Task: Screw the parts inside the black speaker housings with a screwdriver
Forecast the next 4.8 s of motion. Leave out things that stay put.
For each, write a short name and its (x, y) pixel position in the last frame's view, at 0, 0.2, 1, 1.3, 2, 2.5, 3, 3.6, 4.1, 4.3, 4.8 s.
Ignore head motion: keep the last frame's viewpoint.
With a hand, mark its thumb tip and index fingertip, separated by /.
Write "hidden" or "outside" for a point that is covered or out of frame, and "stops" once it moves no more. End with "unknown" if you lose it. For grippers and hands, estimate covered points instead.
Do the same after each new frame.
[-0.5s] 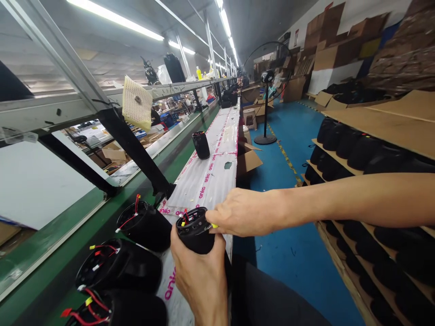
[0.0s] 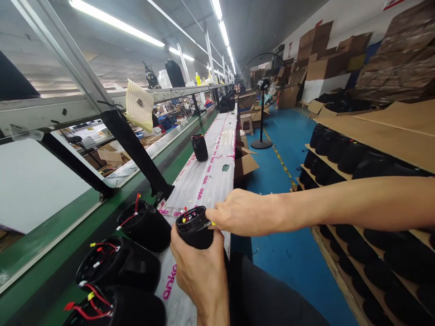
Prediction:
black cylindrical speaker housing: (202, 246) (203, 244) (205, 241) (207, 254) (203, 258) (204, 260) (204, 260) (203, 258) (205, 254) (204, 255) (204, 267)
yellow-handled metal tool: (213, 224) (216, 223) (218, 224) (222, 229) (216, 225) (215, 232) (216, 235) (212, 236) (213, 229) (211, 227) (210, 212)
left hand: (212, 222)/(177, 223) (213, 221)/(177, 222) (217, 221)/(175, 222) (212, 231)/(181, 214) (208, 231)/(173, 219) (215, 232)/(179, 218) (214, 233)/(181, 219) (211, 231)/(178, 220) (211, 229)/(181, 216) (209, 229)/(179, 217) (201, 238)/(176, 222)
right hand: (214, 223)/(219, 220) (218, 221)/(222, 219) (222, 217)/(219, 221) (220, 229)/(222, 220) (214, 235)/(217, 225) (215, 236)/(217, 227) (217, 231)/(217, 228) (219, 226)/(216, 229) (215, 232)/(216, 223) (214, 230)/(214, 222) (208, 223)/(207, 216)

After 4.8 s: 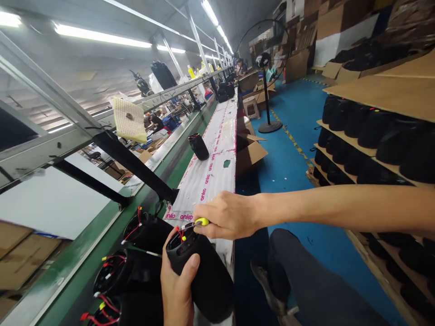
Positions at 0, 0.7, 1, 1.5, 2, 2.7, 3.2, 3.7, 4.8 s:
yellow-handled metal tool: (201, 222) (207, 242) (207, 241) (208, 240) (208, 240) (202, 238) (204, 242) (206, 242) (202, 238)
left hand: (194, 248)/(175, 231) (199, 243)/(169, 231) (201, 241)/(171, 232) (202, 238)/(169, 232) (203, 242)/(174, 230) (190, 249)/(166, 237) (192, 248)/(169, 236) (194, 249)/(173, 235) (195, 245)/(173, 231)
right hand: (198, 234)/(200, 225) (208, 243)/(212, 233) (207, 242)/(209, 234) (213, 232)/(214, 235) (208, 238)/(209, 233) (207, 242)/(201, 235) (206, 243)/(207, 234) (211, 230)/(207, 232) (206, 238)/(206, 234)

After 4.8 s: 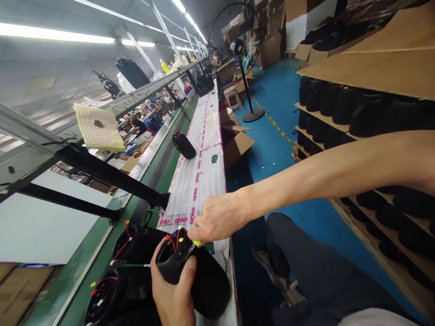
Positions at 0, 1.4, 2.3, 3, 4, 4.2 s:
left hand: (190, 252)/(166, 240) (187, 255)/(154, 249) (186, 249)/(155, 257) (181, 252)/(153, 256) (184, 251)/(159, 254) (183, 253)/(158, 253)
right hand: (201, 242)/(201, 237) (203, 254)/(204, 242) (210, 243)/(204, 245) (201, 244)/(203, 240) (204, 242)/(200, 246) (207, 243)/(202, 245)

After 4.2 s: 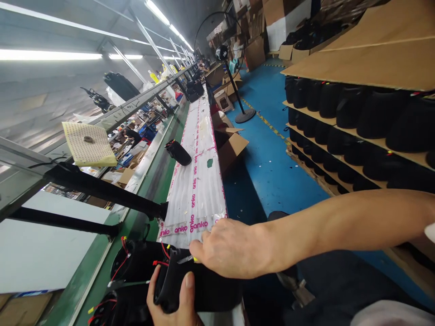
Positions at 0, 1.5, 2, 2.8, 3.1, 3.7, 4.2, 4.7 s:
black cylindrical speaker housing: (198, 284) (202, 287) (202, 288) (201, 290) (202, 291) (201, 289) (204, 291) (206, 292)
yellow-handled metal tool: (194, 258) (200, 261) (203, 271) (198, 255) (198, 251) (197, 256) (201, 257) (203, 256)
right hand: (206, 252)/(202, 255) (214, 251)/(209, 255) (204, 261)/(204, 256) (204, 239)/(198, 243) (201, 235)/(198, 239) (200, 251)/(201, 246) (206, 240)/(203, 245) (209, 239)/(201, 241)

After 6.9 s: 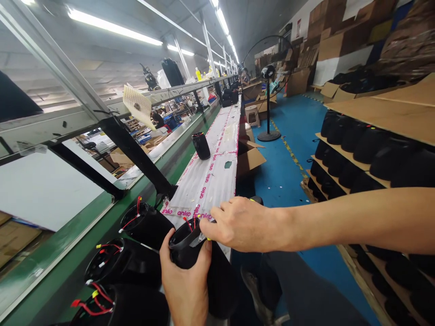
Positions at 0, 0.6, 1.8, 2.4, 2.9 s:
left hand: (204, 235)/(174, 230) (201, 235)/(170, 234) (195, 239)/(170, 231) (196, 237)/(169, 232) (196, 236)/(167, 235)
right hand: (217, 225)/(207, 223) (216, 222)/(207, 221) (203, 233)/(207, 223) (212, 221)/(207, 225) (209, 220)/(205, 223)

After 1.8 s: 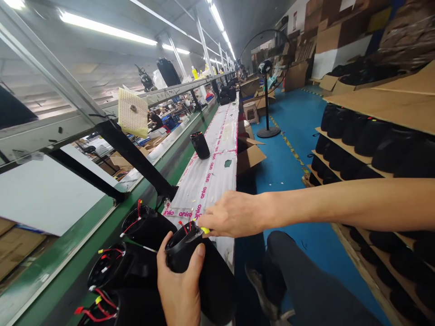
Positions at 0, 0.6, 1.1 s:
right hand: (205, 234)/(208, 224) (213, 222)/(209, 226) (210, 221)/(206, 224)

